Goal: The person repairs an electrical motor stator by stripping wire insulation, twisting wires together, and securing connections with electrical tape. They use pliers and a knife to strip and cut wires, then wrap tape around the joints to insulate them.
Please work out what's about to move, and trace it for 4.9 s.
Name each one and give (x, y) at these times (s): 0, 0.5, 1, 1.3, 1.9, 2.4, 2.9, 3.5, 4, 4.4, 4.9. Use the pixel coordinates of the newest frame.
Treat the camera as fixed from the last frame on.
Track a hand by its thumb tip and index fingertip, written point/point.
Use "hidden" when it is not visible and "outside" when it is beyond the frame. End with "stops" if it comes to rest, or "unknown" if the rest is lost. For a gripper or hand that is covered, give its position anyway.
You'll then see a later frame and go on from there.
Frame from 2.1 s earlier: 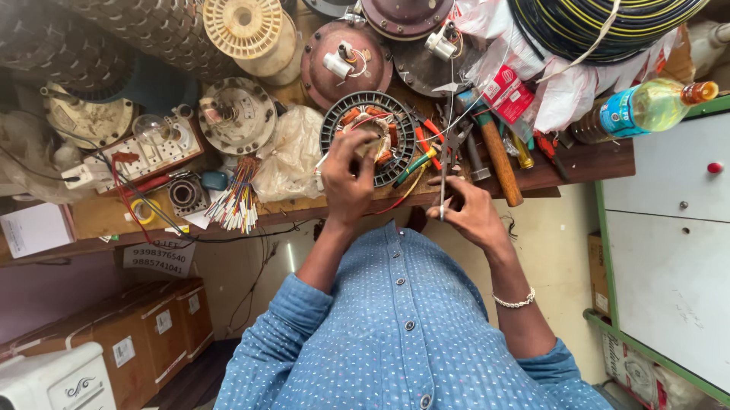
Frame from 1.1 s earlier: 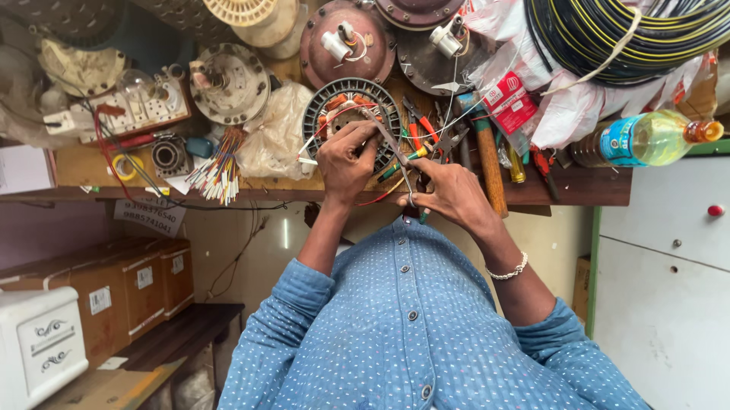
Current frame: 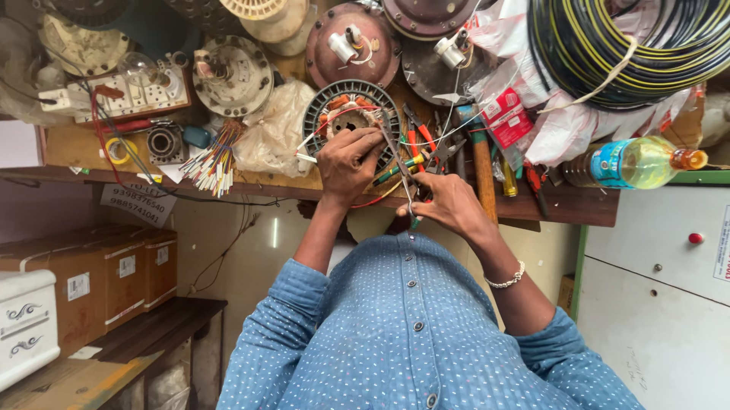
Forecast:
steel scissors: (400, 169) (407, 183) (402, 172) (402, 166) (400, 161) (454, 166) (480, 174) (473, 175) (450, 172) (443, 136) (424, 130)
left hand: (380, 144)/(383, 133) (378, 130)/(376, 102) (388, 126)/(386, 115) (385, 132)/(383, 115) (385, 130)/(384, 117) (378, 135)/(373, 117) (323, 143)/(324, 96) outside (246, 84)/(223, 44) (245, 151)/(181, 63) (364, 228)/(365, 217)
right hand: (399, 215)/(413, 183) (397, 215)/(406, 178) (400, 213)/(412, 179) (396, 206)/(411, 170) (395, 200)/(405, 182) (439, 185)/(450, 165) (460, 198)/(470, 182) (460, 203)/(467, 185) (448, 194)/(462, 172) (445, 166)/(453, 150) (439, 158)/(449, 140)

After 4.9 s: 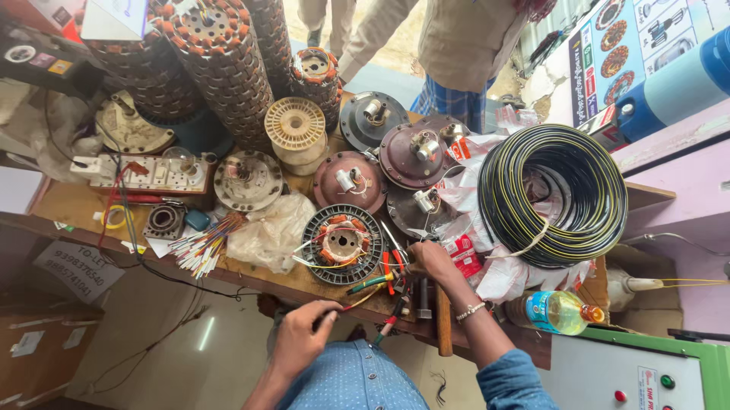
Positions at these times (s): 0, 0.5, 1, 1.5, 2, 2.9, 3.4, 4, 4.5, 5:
steel scissors: (397, 247) (402, 258) (408, 269) stops
left hand: (332, 316)/(335, 306) (271, 278)/(268, 260) (290, 255)/(291, 252) (298, 252)/(300, 241) (301, 253)/(298, 261) (288, 254)/(290, 238) (300, 249)/(303, 241) (282, 239)/(289, 241) (299, 238)/(288, 247) (300, 248)/(298, 249)
right hand: (405, 273)/(416, 260) (381, 278)/(375, 270) (294, 259)/(292, 245) (312, 255)/(315, 248) (311, 255)/(310, 249) (313, 256)/(316, 249) (316, 246)/(315, 242) (312, 254)/(313, 249) (309, 256)/(312, 251) (304, 258)/(310, 248)

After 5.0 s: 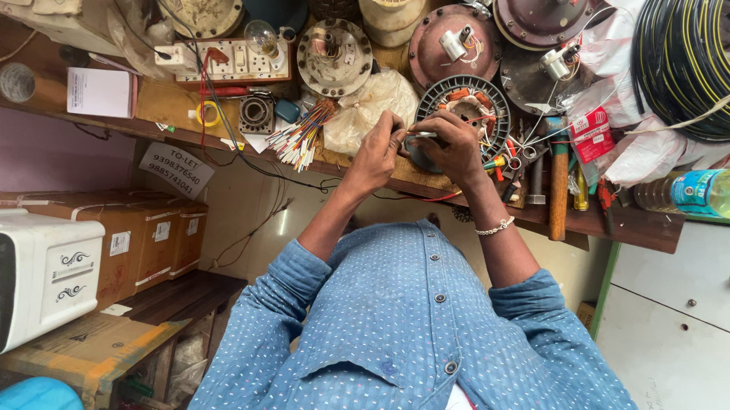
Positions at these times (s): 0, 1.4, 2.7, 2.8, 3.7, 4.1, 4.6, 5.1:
thin black wire: (291, 180) (291, 180) (256, 163) (262, 158) (324, 280) (299, 205) (308, 164) (384, 141)
left hand: (404, 129)/(400, 131) (406, 144)/(402, 137) (295, 160)/(264, 138) (299, 160)/(283, 142) (323, 256)/(343, 263) (290, 169)/(306, 174) (296, 143)/(311, 149) (386, 154)/(397, 135)
right hand: (411, 141)/(418, 128) (414, 138)/(421, 141) (410, 303)/(411, 304) (402, 313)/(405, 314) (469, 290)/(459, 276) (531, 402)/(524, 398) (627, 325)/(612, 323) (458, 159)/(455, 146)

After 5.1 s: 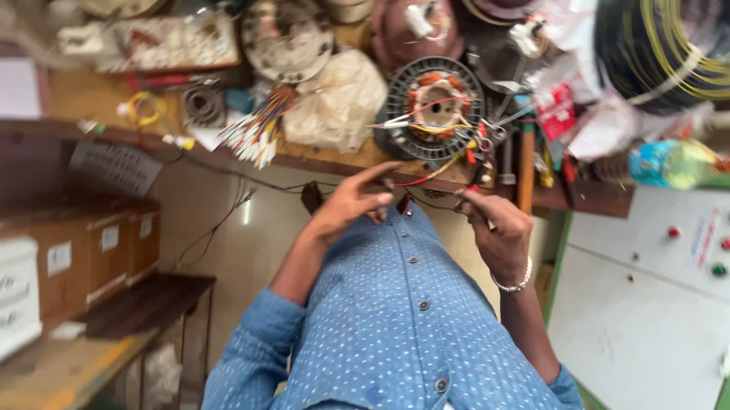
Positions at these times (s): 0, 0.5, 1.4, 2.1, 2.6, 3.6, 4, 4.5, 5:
thin black wire: (382, 191) (408, 159) (385, 187) (363, 183) (366, 154) (390, 143) (391, 133) (398, 129) (404, 137)
left hand: (385, 201)/(394, 173) (400, 162)/(407, 151) (381, 182)/(382, 176) (368, 174)/(363, 157) (370, 149)/(367, 135) (384, 140)/(382, 133) (380, 136)/(385, 128) (385, 132)/(388, 126) (385, 131)/(376, 74)
right hand: (467, 207)/(463, 193) (413, 169)/(411, 169) (393, 187)/(390, 188) (394, 176)/(394, 166) (403, 140)/(400, 129) (407, 136)/(408, 122) (397, 138)/(395, 125) (399, 124)/(399, 118) (402, 132)/(403, 124)

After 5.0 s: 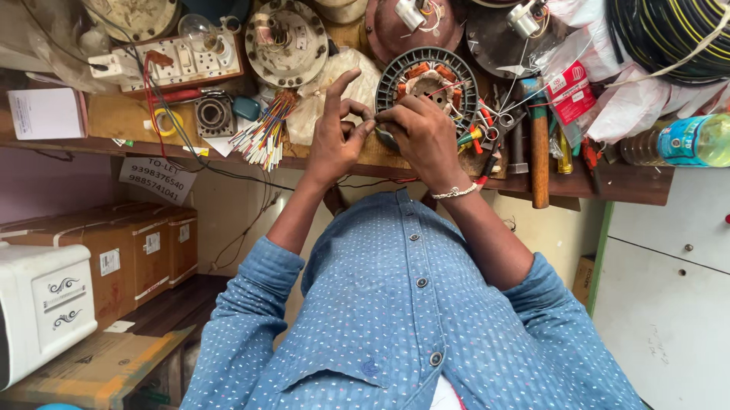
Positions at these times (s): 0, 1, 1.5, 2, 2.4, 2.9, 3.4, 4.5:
thin black wire: (374, 125) (369, 130) (373, 129) (377, 137) (375, 133) (375, 132) (370, 135) (306, 175)
left hand: (368, 126)/(351, 72) (354, 132)/(353, 113) (375, 130)/(365, 133) (374, 147)/(368, 128) (372, 141)/(374, 134) (370, 139)/(365, 131) (359, 133)/(361, 143) (459, 92)/(471, 53)
right hand: (383, 125)/(382, 116) (382, 131)/(382, 123) (386, 134)/(383, 125) (384, 140)/(385, 131) (386, 140)/(383, 129) (381, 137)/(384, 130) (383, 139)/(376, 126) (468, 87)/(471, 78)

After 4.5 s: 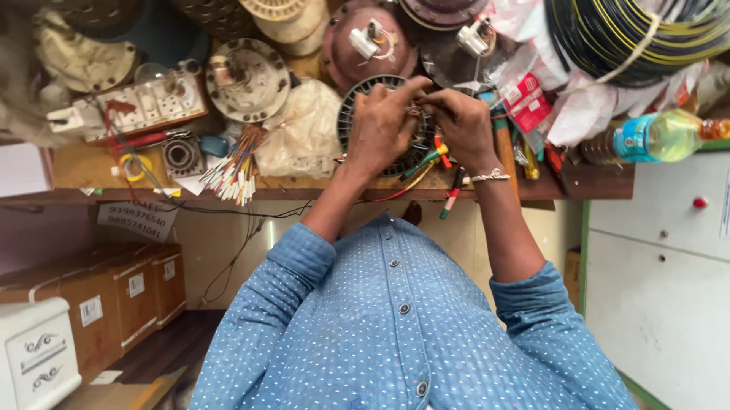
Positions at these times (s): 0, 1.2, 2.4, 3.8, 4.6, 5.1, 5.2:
green-handled cutting pliers: (449, 163) (449, 163) (461, 158) (524, 110) stops
soldering iron with yellow-red cord: (413, 183) (413, 183) (413, 183) (434, 171) (520, 144) (496, 192) (474, 166)
left hand: (417, 113)/(422, 78) (413, 159)/(416, 88) (410, 156)/(418, 86) (416, 198)/(417, 187) (472, 215)/(479, 200) (379, 148)/(382, 137) (378, 142)/(379, 130)
right hand: (426, 107)/(427, 99) (472, 180)/(466, 181) (470, 158)/(473, 147) (461, 173)/(431, 177) (530, 143)/(521, 132) (511, 161)/(500, 163) (467, 153)/(461, 156)

